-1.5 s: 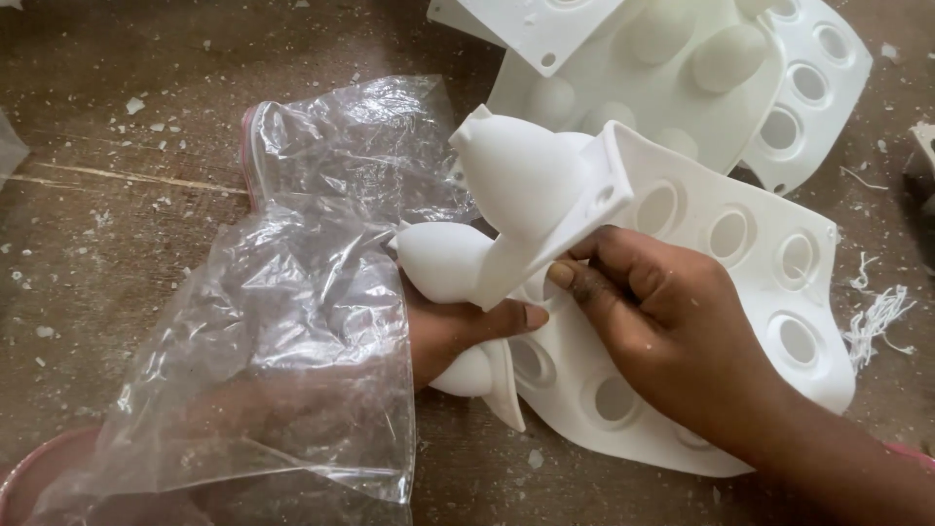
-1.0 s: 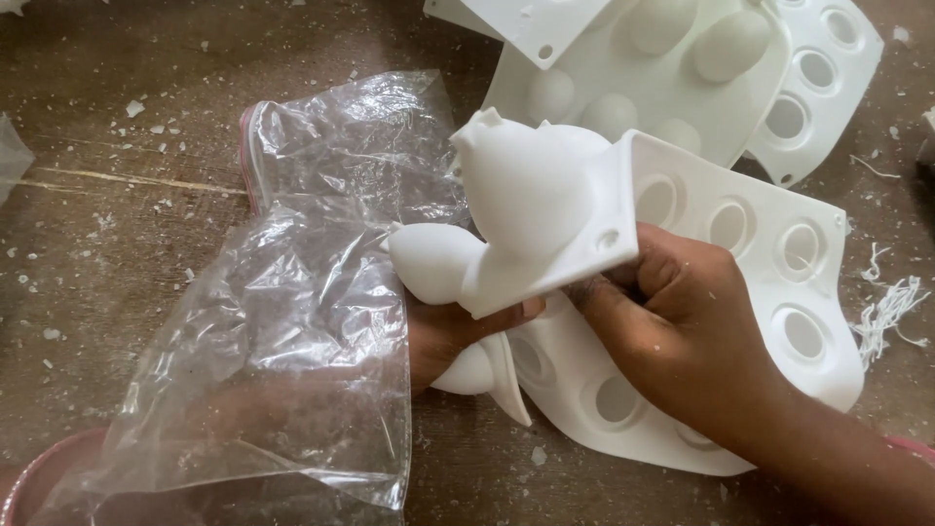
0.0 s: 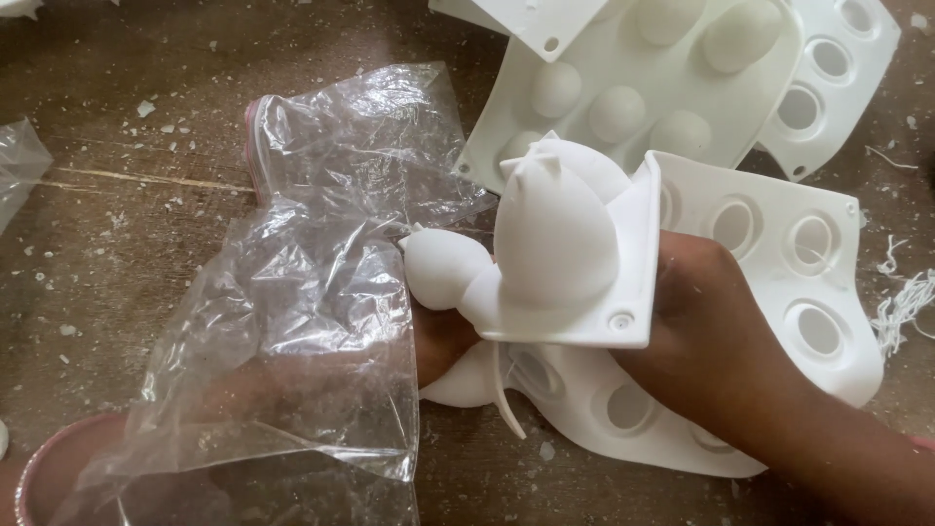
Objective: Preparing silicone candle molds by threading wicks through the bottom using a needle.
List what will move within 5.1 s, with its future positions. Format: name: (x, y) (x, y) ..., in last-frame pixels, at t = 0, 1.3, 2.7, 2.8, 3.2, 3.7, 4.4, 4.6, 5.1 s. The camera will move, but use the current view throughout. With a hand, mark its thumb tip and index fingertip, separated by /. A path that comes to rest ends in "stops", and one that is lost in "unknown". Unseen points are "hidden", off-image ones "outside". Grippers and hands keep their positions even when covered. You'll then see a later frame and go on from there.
white silicone mold with fifteen egg-shaped cavities: (636, 300) (627, 297) (682, 332) (692, 314) (714, 375) (609, 292) (607, 271) (598, 264) (583, 316)
clear plastic bag with adhesive flap: (278, 373) (284, 380) (255, 458) (295, 451) (275, 417) (411, 307) (449, 264) (450, 167) (402, 174)
left hand: (463, 348)/(453, 308) (472, 336)/(457, 298) outside/(599, 502) outside (518, 405)/(512, 340) (493, 334)/(491, 302) (429, 281)/(430, 260) (446, 252)/(446, 233) (346, 156)/(353, 140)
right hand: (559, 317)/(556, 282) (572, 347)/(592, 301) (731, 203)/(777, 180) (808, 187)/(857, 162) (818, 181)/(836, 157) (634, 250)/(644, 237) (570, 325)/(591, 320) (598, 300)/(588, 252) (750, 216)/(722, 204)

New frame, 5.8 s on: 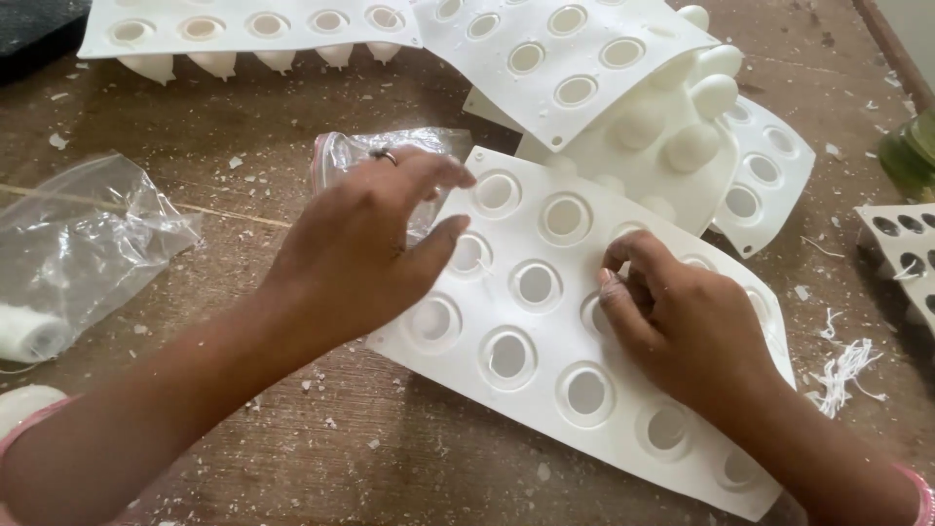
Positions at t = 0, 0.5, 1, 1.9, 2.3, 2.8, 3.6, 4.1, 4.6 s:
left hand: (465, 227)/(459, 190) (499, 290)/(479, 277) (492, 282)/(445, 279) (413, 166)/(433, 184) (418, 185)/(422, 177) (389, 147)/(387, 186) (367, 133)/(326, 180) (371, 135)/(335, 160) (393, 166)/(357, 184)
right hand: (607, 284)/(617, 264) (588, 304)/(595, 281) (596, 287)/(599, 279) (601, 302)/(605, 290) (602, 303)/(599, 282) (602, 304)/(601, 284) (602, 301)/(599, 282) (602, 302)/(601, 288) (602, 299)/(596, 281)

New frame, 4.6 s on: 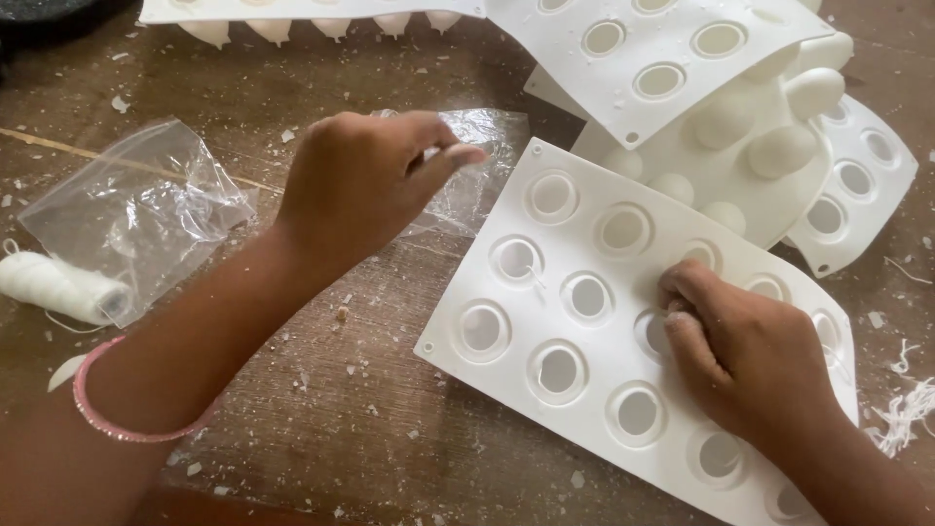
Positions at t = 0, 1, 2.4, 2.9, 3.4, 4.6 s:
long metal needle: hidden (681, 384) hidden hidden (492, 351) (511, 347)
left hand: (464, 153)/(421, 169) (646, 442)/(641, 420) unknown
right hand: (681, 314)/(674, 293) (764, 306)/(648, 250) outside outside outside outside

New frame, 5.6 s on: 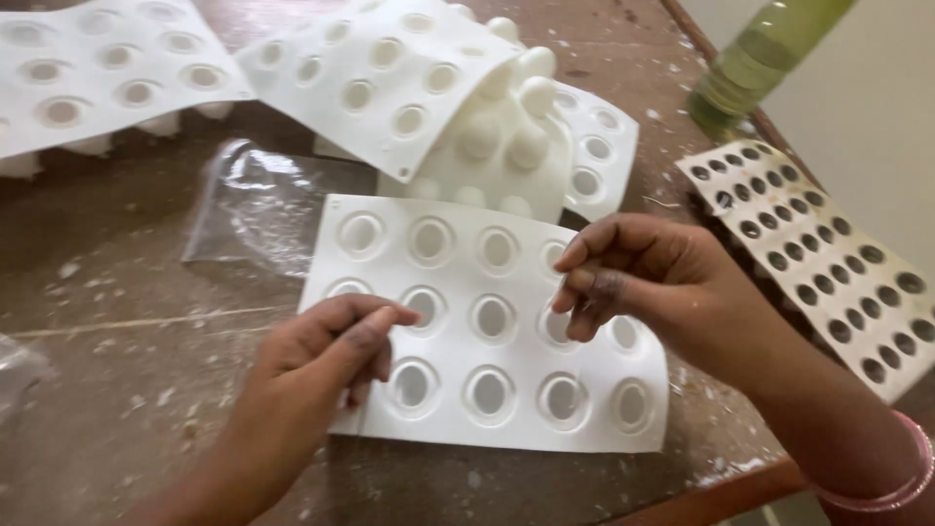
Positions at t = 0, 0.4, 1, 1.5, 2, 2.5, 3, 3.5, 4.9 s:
long metal needle: (362, 402) (374, 417) (376, 417) (376, 418) (375, 434) (371, 437) (363, 450) (373, 458) (435, 379)
short white wick: (562, 281) (407, 321) (421, 335) (414, 345) (411, 346) (414, 342) (409, 348) (411, 345) (450, 332)
left hand: (380, 324)/(405, 322) (388, 338)/(404, 335) (398, 341)/(411, 353) (393, 340)/(403, 350) (387, 332)/(402, 362) (386, 330)/(393, 358) (390, 333)/(398, 373) (392, 337)/(405, 349) (418, 359)/(438, 348)
right hand: (586, 280)/(567, 274) (434, 316)/(418, 308) (437, 357)/(413, 299) (439, 358)/(426, 338) (436, 360)/(424, 344) (439, 357)/(430, 341) (437, 361)/(425, 344) (432, 356)/(424, 344) (467, 339)/(459, 324)

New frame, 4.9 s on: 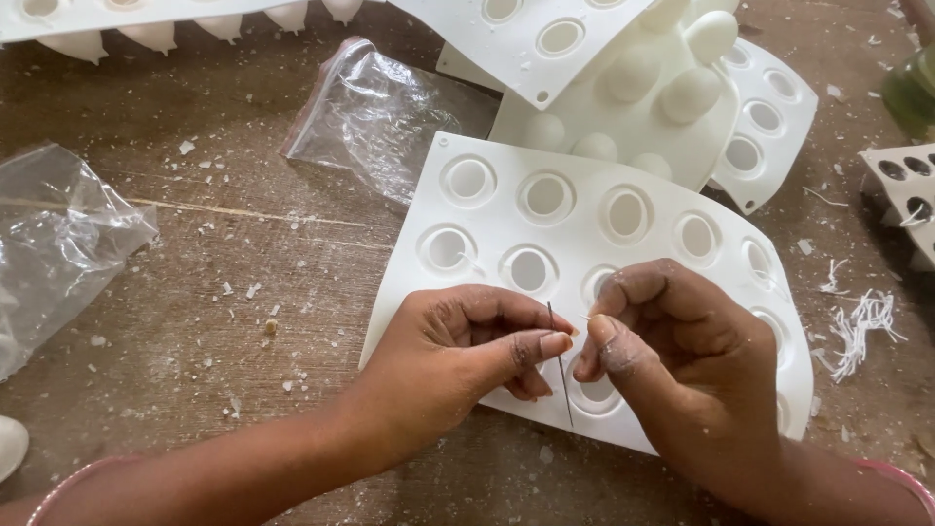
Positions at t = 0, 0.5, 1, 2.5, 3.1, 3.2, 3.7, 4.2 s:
long metal needle: (561, 365) (564, 378) (564, 381) (562, 384) (548, 385) (548, 385) (579, 369) (646, 276)
short white wick: (587, 319) (575, 336) (572, 336) (562, 323) (559, 330) (563, 336) (563, 307) (744, 268)
left hand: (549, 340)/(566, 333) (556, 356)/(575, 349) (552, 354)/(572, 347) (546, 342)/(555, 313) (528, 317)/(538, 318) (531, 318)/(538, 317) (517, 299)/(528, 305) (535, 391)/(516, 333)
right hand: (606, 331)/(598, 313) (587, 346)/(585, 324) (581, 343)/(582, 334) (581, 341)/(570, 336) (554, 364)/(547, 343) (553, 366)/(542, 350) (579, 341)/(575, 344) (682, 276)/(682, 251)

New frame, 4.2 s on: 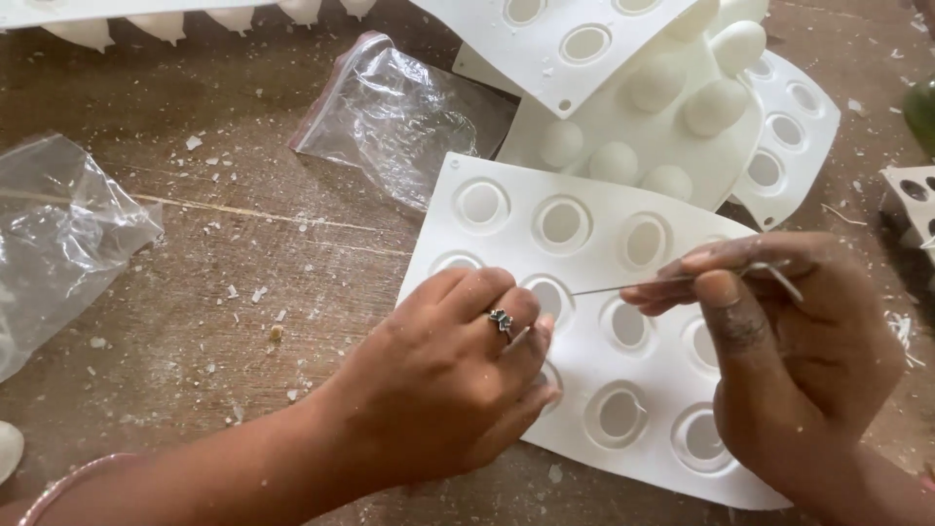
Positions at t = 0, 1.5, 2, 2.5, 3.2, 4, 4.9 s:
white silicone mold with fifteen egg-shaped cavities: (621, 319) (588, 293) (599, 291) (624, 304) (640, 326) (632, 325) (631, 329)
long metal needle: (672, 281) (516, 337) (540, 346) (608, 295) (539, 261) (519, 246) (515, 248)
left hand: (551, 393)/(532, 333) (444, 227)/(450, 200) (429, 236)/(448, 208) (444, 225)/(446, 197) (470, 245)/(479, 231) stops
right hand: (712, 283)/(712, 256) (533, 379)/(532, 361) (579, 393)/(594, 369) (634, 358)/(648, 321) (562, 309)/(565, 294) (541, 287)/(539, 261) (541, 290)/(536, 263)

